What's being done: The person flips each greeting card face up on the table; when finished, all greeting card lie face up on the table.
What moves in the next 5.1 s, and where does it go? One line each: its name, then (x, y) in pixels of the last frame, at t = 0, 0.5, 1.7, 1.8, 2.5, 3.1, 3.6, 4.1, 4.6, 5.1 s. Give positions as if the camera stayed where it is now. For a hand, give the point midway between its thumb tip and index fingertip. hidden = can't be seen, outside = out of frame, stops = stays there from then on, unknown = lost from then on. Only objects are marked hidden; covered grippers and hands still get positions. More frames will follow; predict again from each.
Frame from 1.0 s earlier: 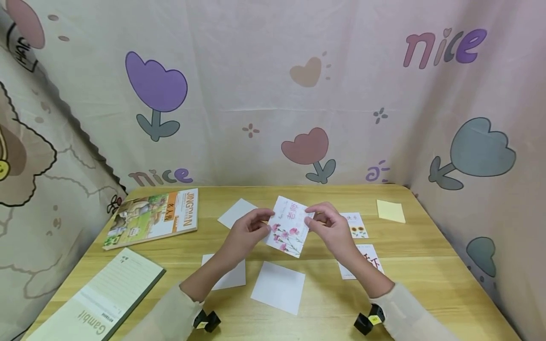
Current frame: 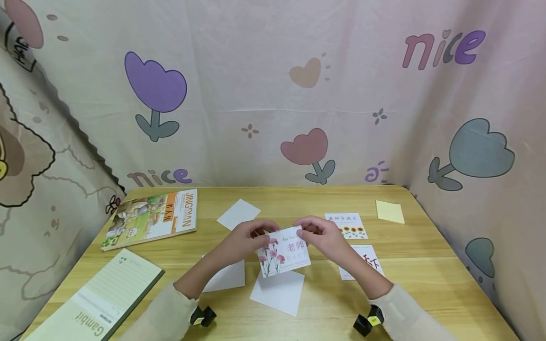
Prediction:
pink carnation greeting card: (283, 251) (286, 240) (303, 229) stops
left hand: (268, 236) (257, 227) (282, 217) (283, 216) (285, 217) (283, 218) (283, 220) (283, 219) (282, 215) (273, 226)
right hand: (291, 231) (296, 224) (313, 216) (313, 216) (314, 216) (312, 216) (312, 217) (311, 218) (314, 211) (315, 218)

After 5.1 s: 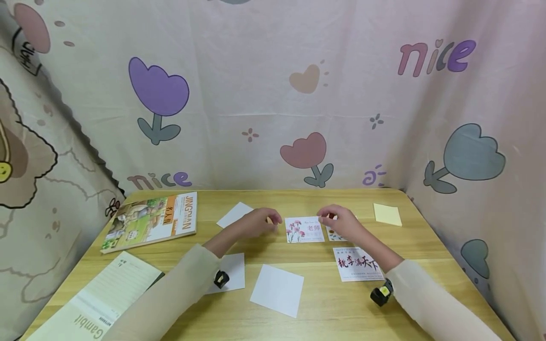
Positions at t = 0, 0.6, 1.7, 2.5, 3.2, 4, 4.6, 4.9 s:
pink carnation greeting card: (277, 291) (277, 291) (281, 289) (281, 287) (283, 283) (284, 285) (285, 274) (278, 263)
left hand: (273, 228) (263, 257) (261, 276) (260, 277) (263, 274) (264, 275) (265, 254) (262, 238)
right hand: (315, 220) (295, 268) (296, 282) (294, 281) (296, 275) (296, 278) (298, 263) (297, 255)

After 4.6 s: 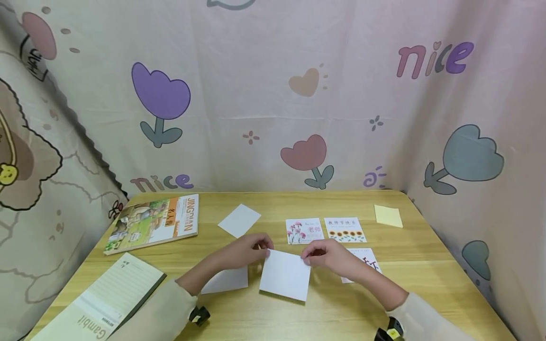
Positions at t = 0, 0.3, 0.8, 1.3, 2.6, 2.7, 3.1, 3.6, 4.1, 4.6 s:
pink carnation greeting card: (286, 275) (279, 264) (273, 256) (284, 246) (295, 246) (289, 256) (285, 255) (293, 234) (282, 253) (292, 254)
left hand: (266, 255) (262, 239) (266, 228) (271, 230) (277, 238) (276, 237) (272, 232) (269, 229) (275, 235) (275, 237)
right hand: (298, 264) (297, 255) (285, 253) (289, 242) (293, 231) (292, 234) (291, 235) (303, 218) (296, 227) (304, 238)

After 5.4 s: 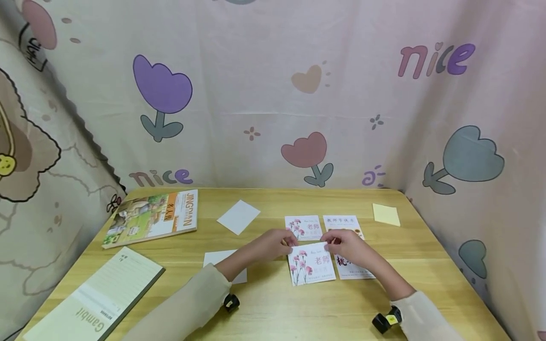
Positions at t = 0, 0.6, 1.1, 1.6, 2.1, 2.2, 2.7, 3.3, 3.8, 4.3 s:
left hand: (290, 252) (291, 249) (292, 250) (291, 250) (271, 226) (261, 221) (213, 213) (212, 218) (214, 219) (218, 217)
right hand: (319, 248) (319, 248) (320, 249) (320, 249) (310, 233) (300, 228) (263, 207) (251, 210) stops

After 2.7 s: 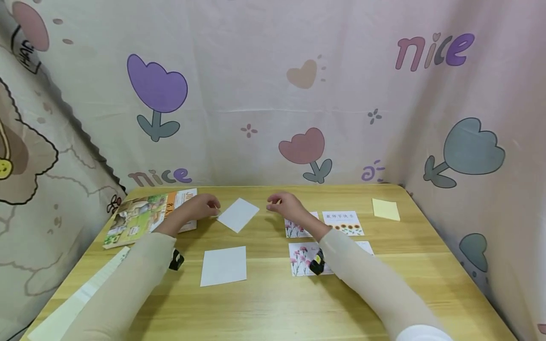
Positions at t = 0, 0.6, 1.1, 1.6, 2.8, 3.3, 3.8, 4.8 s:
red calligraphy greeting card: (238, 215) (238, 215) (237, 215) (238, 215) (237, 211) (237, 209) (248, 214) (265, 220)
left hand: (212, 212) (211, 217) (214, 218) (217, 215) (223, 202) (225, 197) (235, 204) (257, 212)
right hand: (261, 205) (250, 208) (246, 211) (247, 211) (247, 209) (245, 207) (257, 211) (274, 217)

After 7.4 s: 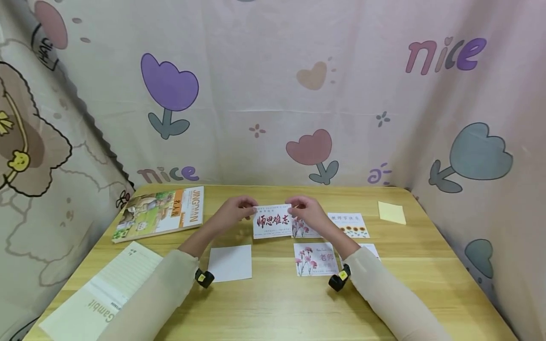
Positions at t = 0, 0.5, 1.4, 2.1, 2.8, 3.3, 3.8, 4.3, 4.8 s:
plain white greeting card: (229, 263) (229, 263) (229, 263) (229, 263) (229, 262) (231, 261) (239, 247) (257, 237) (268, 241)
left hand: (251, 210) (247, 213) (245, 213) (217, 239) (209, 255) (209, 251) (215, 235) (232, 222) (254, 215)
right hand: (281, 209) (275, 213) (273, 212) (244, 248) (242, 252) (244, 249) (251, 236) (271, 226) (281, 233)

